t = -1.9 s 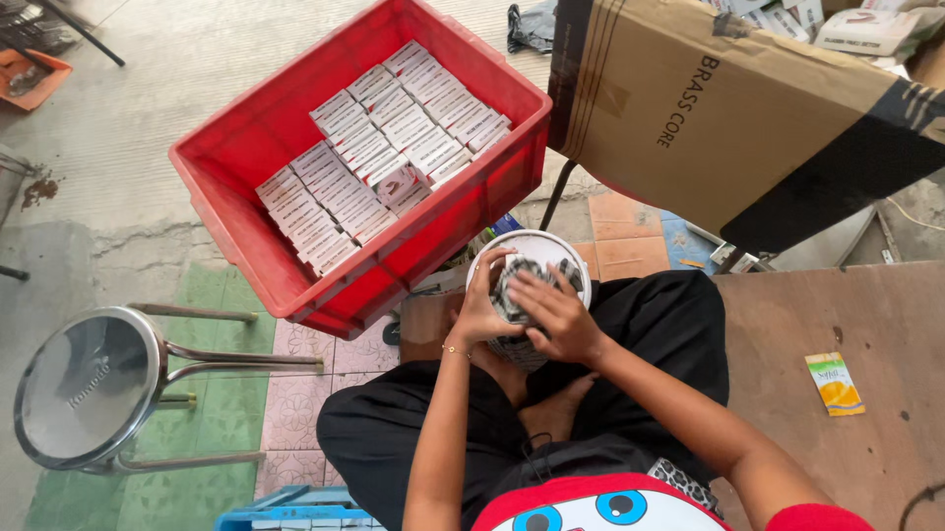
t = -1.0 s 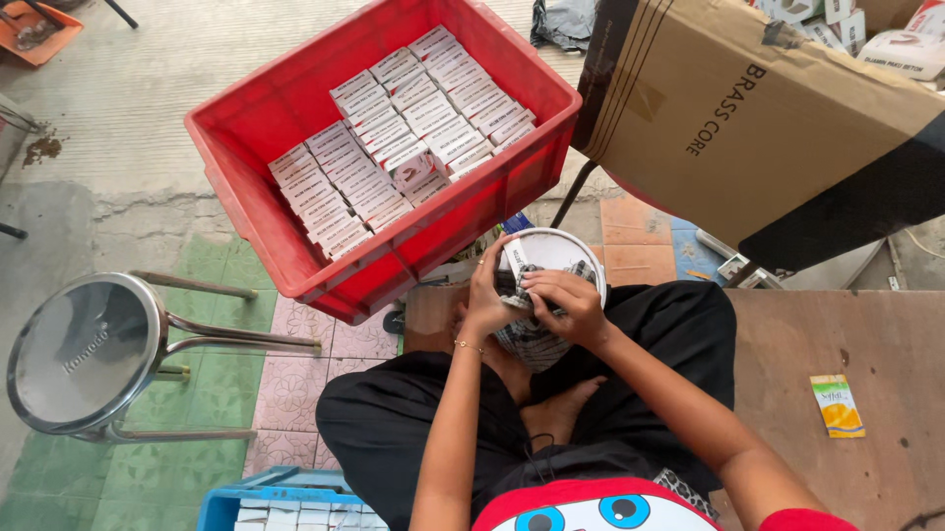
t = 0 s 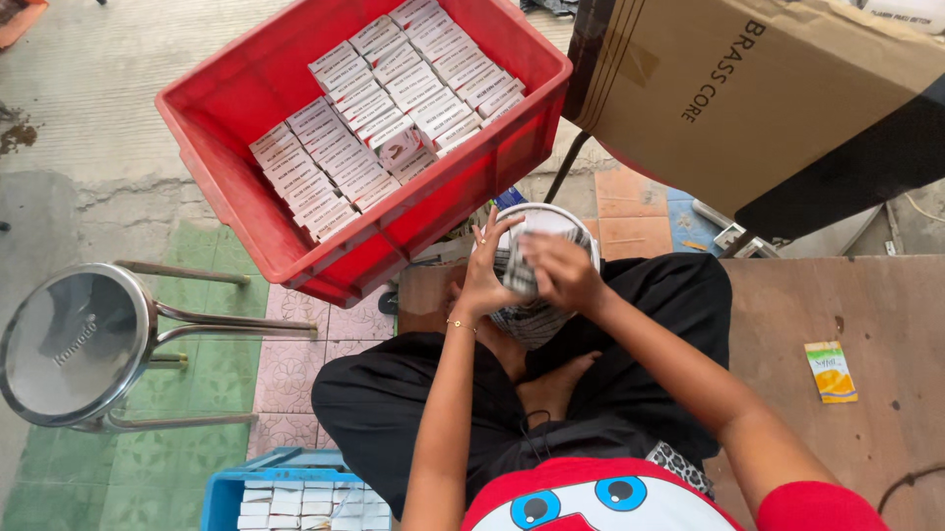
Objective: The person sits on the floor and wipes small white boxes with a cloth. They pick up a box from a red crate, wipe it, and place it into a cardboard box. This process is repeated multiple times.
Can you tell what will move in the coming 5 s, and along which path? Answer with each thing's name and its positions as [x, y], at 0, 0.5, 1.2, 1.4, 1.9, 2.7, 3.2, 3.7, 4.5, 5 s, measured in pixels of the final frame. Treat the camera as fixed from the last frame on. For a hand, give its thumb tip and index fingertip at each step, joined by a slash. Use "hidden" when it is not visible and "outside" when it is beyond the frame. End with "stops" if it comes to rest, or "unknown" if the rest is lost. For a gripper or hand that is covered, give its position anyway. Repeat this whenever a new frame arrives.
grey checkered cloth: [532, 292] [529, 292] [525, 292] [522, 281] [532, 283] [533, 285] [540, 268] [541, 264] [546, 279] [540, 270]
left hand: [539, 294]/[521, 221] [539, 291]/[518, 224] [541, 292]/[518, 220] [539, 300]/[516, 222] [541, 299]/[513, 221] [555, 274]/[523, 204] [519, 296]/[490, 221] [525, 293]/[494, 228] [534, 296]/[493, 229] [521, 297]/[493, 230]
right hand: [533, 272]/[524, 260] [535, 322]/[512, 282] [541, 297]/[509, 284] [538, 282]/[510, 262] [531, 256]/[511, 249] [548, 261]/[525, 234] [498, 295]/[496, 251] [506, 272]/[516, 231] [522, 280]/[530, 243] [502, 309]/[498, 271]

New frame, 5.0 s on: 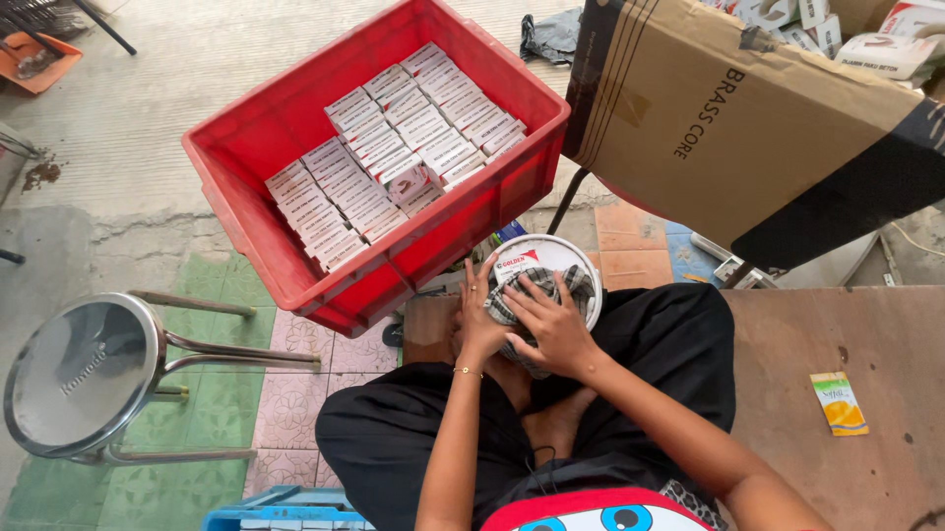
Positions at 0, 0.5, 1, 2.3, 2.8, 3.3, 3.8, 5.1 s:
grey checkered cloth: [542, 296] [542, 298] [535, 291] [554, 313] [537, 318] [530, 323] [534, 323] [540, 324]
left hand: [523, 324]/[496, 258] [528, 322]/[494, 258] [534, 337]/[492, 260] [547, 313]/[523, 231] [541, 320]/[505, 248] [537, 319]/[502, 250] [552, 321]/[518, 249] [546, 313]/[499, 242]
right hand: [505, 335]/[501, 298] [517, 305]/[519, 267] [501, 324]/[503, 282] [580, 256]/[571, 266] [534, 290]/[511, 262] [531, 319]/[509, 317] [538, 284]/[516, 266] [546, 284]/[535, 279]

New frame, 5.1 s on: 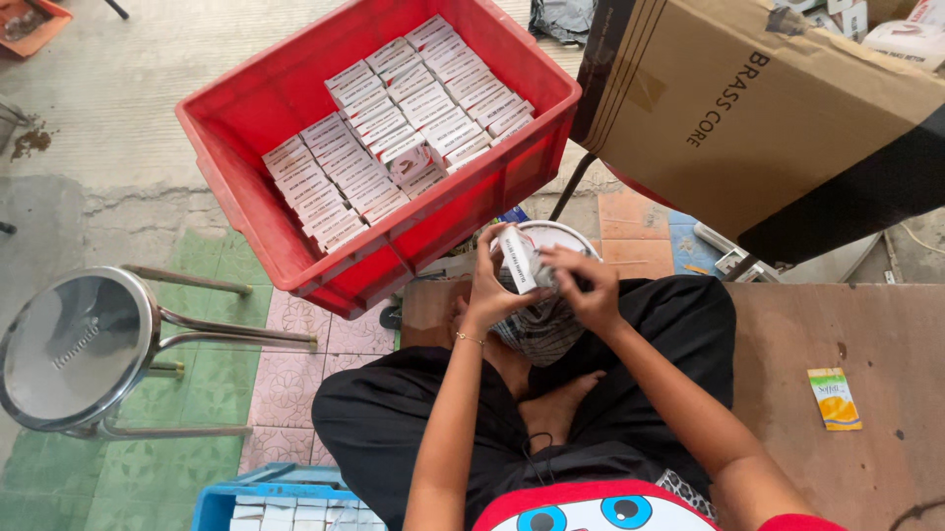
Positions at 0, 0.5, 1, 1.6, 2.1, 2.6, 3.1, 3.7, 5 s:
grey checkered cloth: [546, 310] [565, 284] [567, 281] [568, 281] [576, 277] [544, 275] stops
small white printed box: [518, 260] [513, 272] [518, 266] [521, 270] [520, 268] [540, 265] [520, 263] [427, 137] [403, 142]
left hand: [553, 298]/[506, 224] [525, 315]/[494, 244] [525, 299]/[493, 246] [531, 307]/[494, 244] [528, 307]/[494, 246] [513, 272]/[485, 231] [512, 264]/[497, 242] [419, 160]/[393, 145] [408, 182]/[389, 172]
right hand: [554, 269]/[543, 263] [518, 302]/[514, 266] [500, 291]/[509, 246] [522, 304]/[529, 253] [503, 300]/[518, 237] [555, 319]/[549, 295] [550, 294]/[548, 293] [461, 176]/[475, 142] [414, 146]/[433, 141]

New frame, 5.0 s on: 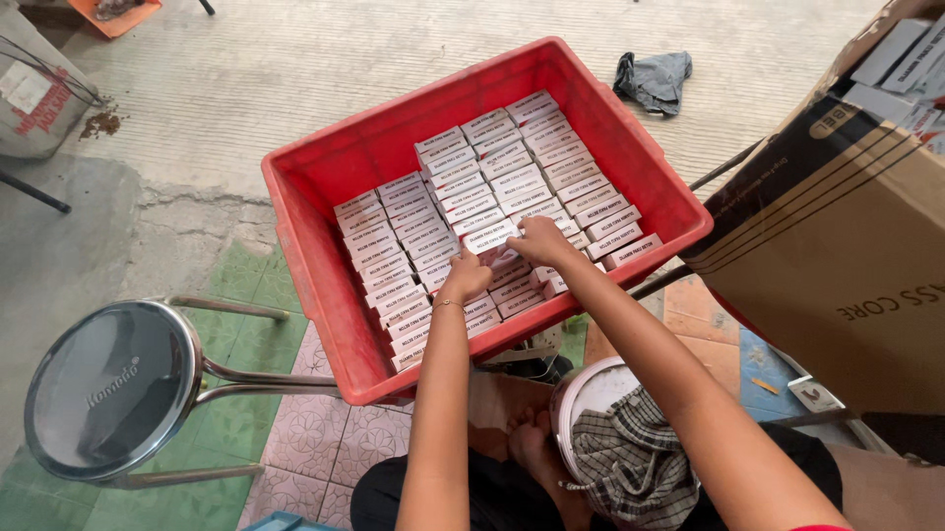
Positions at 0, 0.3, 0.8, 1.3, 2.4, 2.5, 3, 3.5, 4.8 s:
small white printed box: hidden hidden hidden outside outside outside outside outside [639, 442]
left hand: [489, 281]/[465, 257] [491, 290]/[461, 253] [504, 287]/[459, 247] [514, 248]/[469, 255] outside outside outside outside [611, 515]/[588, 484]
right hand: [501, 240]/[519, 231] [507, 243]/[517, 229] [502, 292]/[507, 276] [491, 249]/[490, 241] outside outside outside outside [627, 414]/[619, 373]

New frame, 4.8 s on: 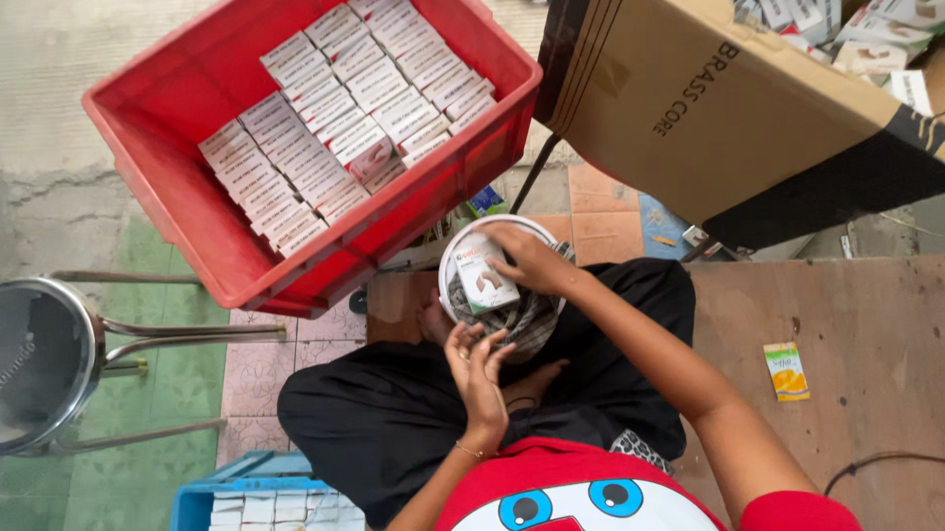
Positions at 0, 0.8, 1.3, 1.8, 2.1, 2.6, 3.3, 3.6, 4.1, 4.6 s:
grey checkered cloth: [520, 313] [522, 306] [522, 281] [522, 280] [523, 281] [527, 275] [522, 284] [518, 289] [526, 278] [521, 275]
left hand: [482, 345]/[465, 328] [512, 317]/[472, 246] [500, 304]/[459, 239] [514, 311]/[466, 239] [506, 302]/[468, 240] [507, 301]/[465, 239] [511, 308]/[466, 241] [505, 306]/[466, 241] [500, 300]/[468, 240] [499, 300]/[465, 238]
right hand: [487, 262]/[475, 229] [527, 259]/[529, 258] [475, 355]/[467, 297] [466, 328]/[475, 262] [471, 340]/[477, 281] [461, 312]/[470, 257] [478, 340]/[478, 285] [493, 344]/[486, 301] [472, 298]/[485, 250] [450, 332]/[466, 273]

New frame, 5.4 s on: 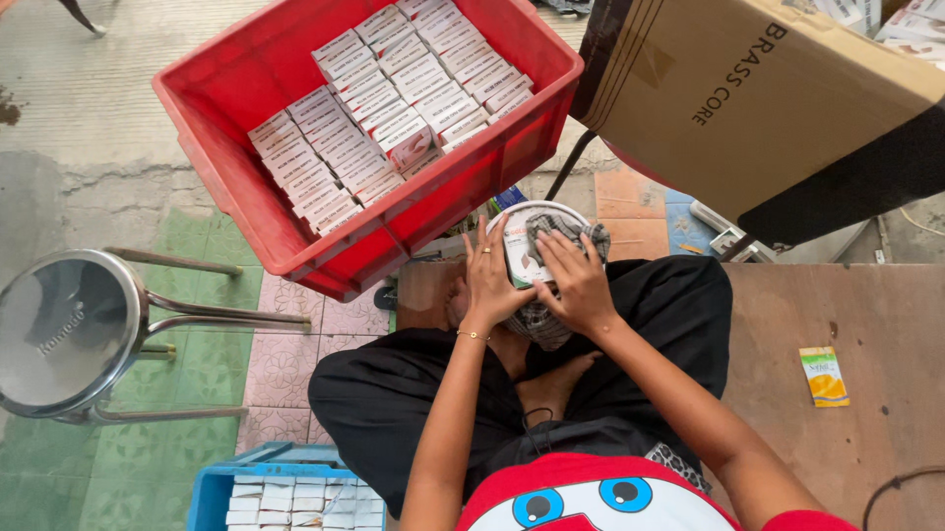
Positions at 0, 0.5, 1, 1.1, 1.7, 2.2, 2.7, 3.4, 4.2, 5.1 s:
grey checkered cloth: [563, 265] [556, 256] [560, 268] [555, 257] [550, 268] [553, 283] [557, 269] [555, 273] [549, 254] [552, 258]
right hand: [530, 283]/[536, 244] [505, 311]/[508, 271] [522, 275]/[523, 237] [520, 309]/[512, 279] [533, 310]/[514, 289] [538, 253]/[526, 231] [549, 300]/[532, 290] [519, 255]/[519, 229] [504, 309]/[505, 262] [500, 278]/[511, 247]

